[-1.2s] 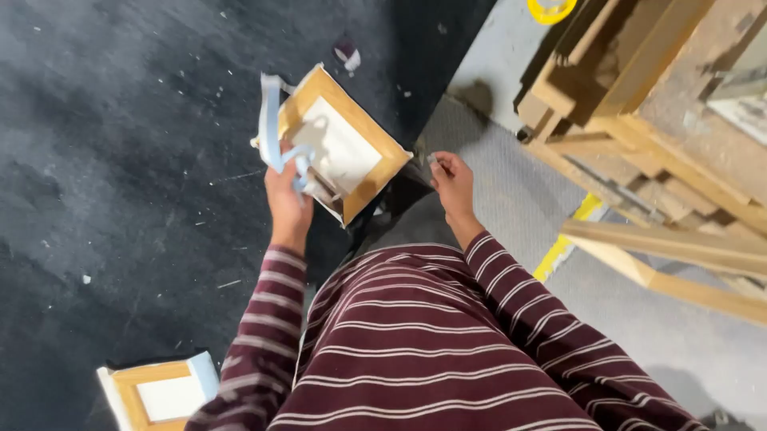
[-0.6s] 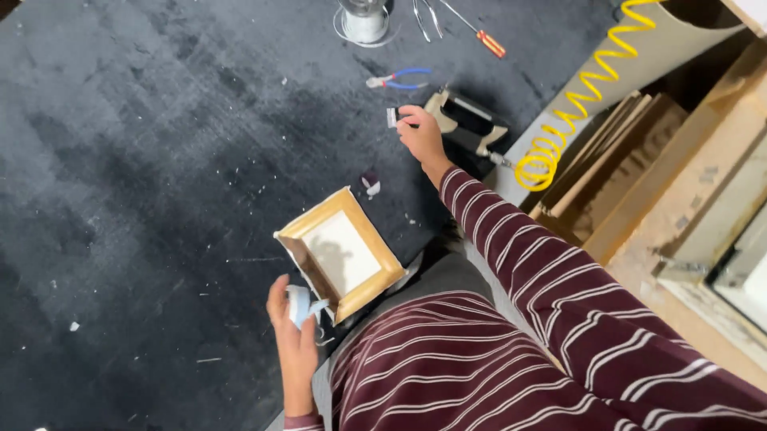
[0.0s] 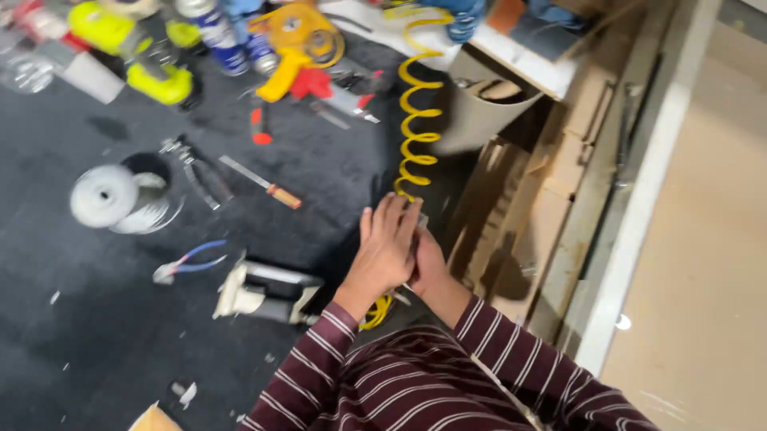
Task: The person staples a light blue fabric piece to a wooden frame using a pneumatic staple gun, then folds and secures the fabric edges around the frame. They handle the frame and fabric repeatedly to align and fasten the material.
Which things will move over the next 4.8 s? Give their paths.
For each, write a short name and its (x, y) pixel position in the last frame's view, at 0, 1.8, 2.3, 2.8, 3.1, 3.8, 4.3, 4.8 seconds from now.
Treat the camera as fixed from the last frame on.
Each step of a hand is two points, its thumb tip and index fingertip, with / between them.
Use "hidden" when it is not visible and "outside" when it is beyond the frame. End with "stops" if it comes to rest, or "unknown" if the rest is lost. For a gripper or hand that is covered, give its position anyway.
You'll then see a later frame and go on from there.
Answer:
wooden frame covered in light blue fabric: (153, 421) (153, 421) (153, 421) (153, 421) (153, 421) (153, 421) outside outside
bunch of light blue fabric scraps: (417, 233) (391, 255) (394, 255) (417, 215) (498, 94) hidden hidden hidden
right hand: (403, 216)/(387, 218) (385, 263)/(391, 259) (386, 260)/(384, 262) (424, 214)/(422, 215) (507, 92)/(510, 96) (433, 261)/(453, 250) (269, 391)/(255, 371) (202, 361)/(188, 346)

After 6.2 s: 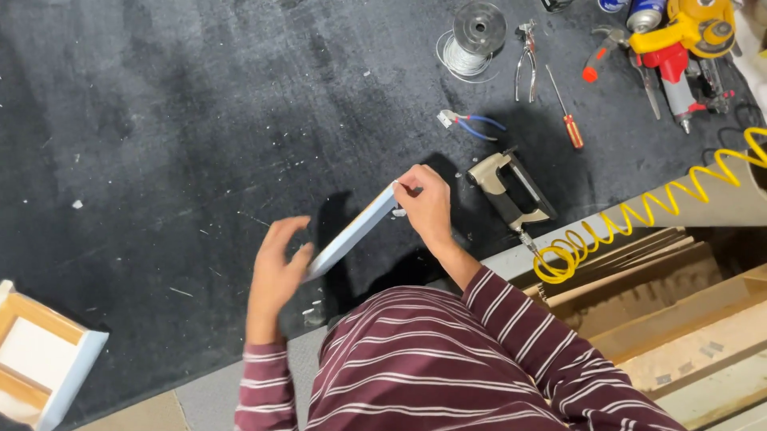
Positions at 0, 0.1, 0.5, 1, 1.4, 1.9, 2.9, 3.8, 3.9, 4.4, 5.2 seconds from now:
wooden frame covered in light blue fabric: (354, 231) (356, 222) (350, 233) (353, 233) (346, 232) (341, 231) (336, 236) (365, 190) (376, 180) (403, 191) (428, 211)
pneumatic staple gun: (512, 189) (512, 189) (512, 189) (512, 189) (500, 176) (445, 161) (414, 165) (541, 165) (556, 151) stops
left hand: (308, 249)/(310, 221) (353, 222)/(352, 199) (391, 189)/(395, 175) (396, 179)/(400, 177) (392, 181)/(396, 175) (393, 183)/(395, 171) (387, 183)/(398, 173) (348, 162)/(342, 141) (333, 157)/(319, 134) (321, 187)/(300, 176) (410, 173)/(409, 154)
right hand: (396, 187)/(400, 185) (394, 185)/(397, 184) (402, 188)/(403, 189) (470, 187)/(460, 159) (493, 200)/(500, 165) (451, 172)/(477, 172) (435, 183)/(461, 186) (494, 191)/(517, 157) (482, 180)/(500, 142) (433, 139)/(417, 118) (426, 175)/(422, 174)

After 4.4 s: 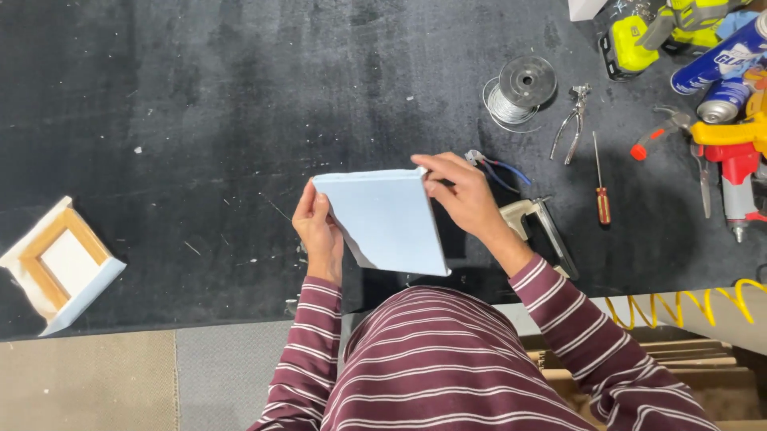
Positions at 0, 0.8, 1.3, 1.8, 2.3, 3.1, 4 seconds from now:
wooden frame covered in light blue fabric: (381, 221) (394, 249) (397, 252) (399, 254) (391, 252) (377, 255) (376, 252)
pneumatic staple gun: (536, 236) (536, 236) (536, 236) (536, 236) (536, 236) (529, 235) (454, 233)
left hand: (324, 195)/(309, 179) (399, 206)/(404, 188) (418, 221)/(431, 211) (423, 226)/(431, 218) (410, 220)/(413, 216) (398, 221)/(399, 222) (408, 222)/(406, 215)
right hand: (428, 181)/(416, 157) (417, 212)/(415, 210) (420, 217)/(426, 215) (438, 229)/(437, 219) (413, 214)/(409, 216) (502, 261)/(528, 225) (454, 247)/(472, 271)

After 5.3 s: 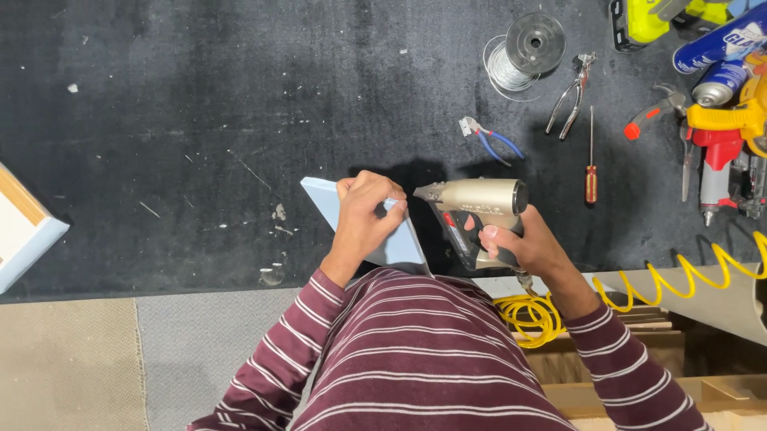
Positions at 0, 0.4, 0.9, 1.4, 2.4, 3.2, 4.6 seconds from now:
wooden frame covered in light blue fabric: (369, 227) (372, 229) (372, 231) (374, 229) (377, 226) (380, 228) (385, 195)
pneumatic staple gun: (475, 215) (472, 219) (472, 224) (476, 226) (477, 221) (476, 222) (531, 219)
left hand: (408, 200)/(402, 205) (414, 210)/(407, 204) (417, 209)/(411, 201) (417, 210)/(418, 202) (415, 204)/(424, 204) (417, 204)/(416, 174) (333, 196)/(327, 184)
right hand: (481, 226)/(485, 237) (475, 234)/(479, 249) (475, 237)/(483, 258) (477, 239)/(486, 263) (476, 236)/(482, 260) (473, 231)/(475, 243) (486, 214)/(507, 185)

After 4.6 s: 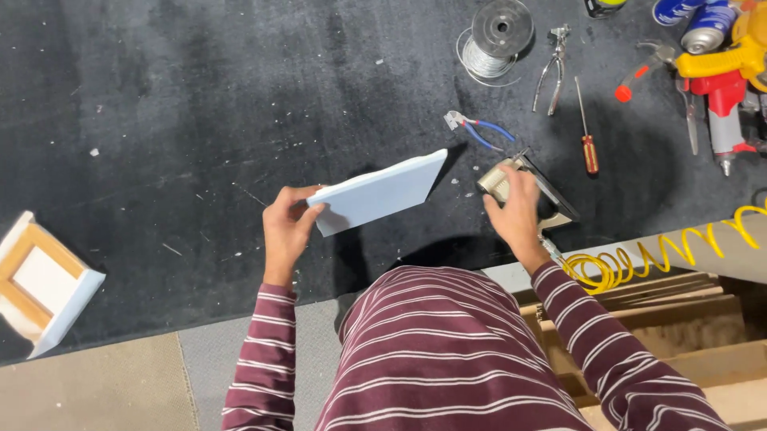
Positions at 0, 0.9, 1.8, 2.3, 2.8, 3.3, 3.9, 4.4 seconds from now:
wooden frame covered in light blue fabric: (376, 194) (362, 210) (378, 199) (377, 200) (379, 197) (376, 199) stops
pneumatic staple gun: (527, 194) (533, 190) (542, 180) (527, 169) (520, 161) (519, 159) (520, 151) (510, 158)
left hand: (327, 203)/(319, 192) (433, 191)/(429, 174) (437, 172)/(443, 169) (438, 173)/(442, 177) (439, 174)/(438, 177) (436, 177)/(436, 169) (436, 179)/(434, 173) (435, 183)/(433, 172)
right hand: (485, 198)/(501, 166) (435, 175)/(435, 176) (511, 209)/(524, 176) (511, 199)/(518, 201) (496, 190)/(512, 212) (498, 187)/(501, 201) (496, 171)/(494, 187) (488, 171)/(490, 191)

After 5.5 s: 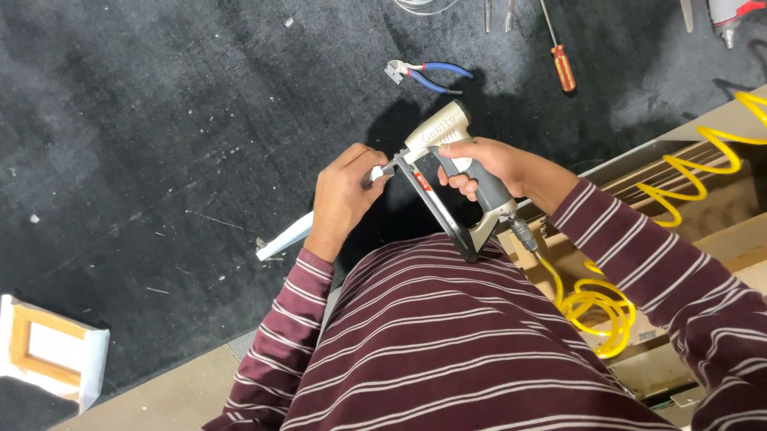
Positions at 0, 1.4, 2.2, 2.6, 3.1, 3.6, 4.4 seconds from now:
wooden frame covered in light blue fabric: (320, 217) (320, 226) (317, 230) (314, 229) stops
pneumatic staple gun: (453, 174) (516, 115) (504, 131) stops
left hand: (386, 176)/(385, 166) (373, 175)/(367, 184) (373, 177)/(362, 160) (370, 179)/(363, 159) (371, 186)/(371, 160) (373, 184)/(367, 155) (373, 177)/(358, 156)
right hand: (438, 150)/(444, 182) (500, 138)/(518, 107) (380, 183)/(372, 179) (379, 181)/(379, 185) (376, 180)/(381, 185) (384, 187)/(388, 189) (375, 181)/(378, 183)

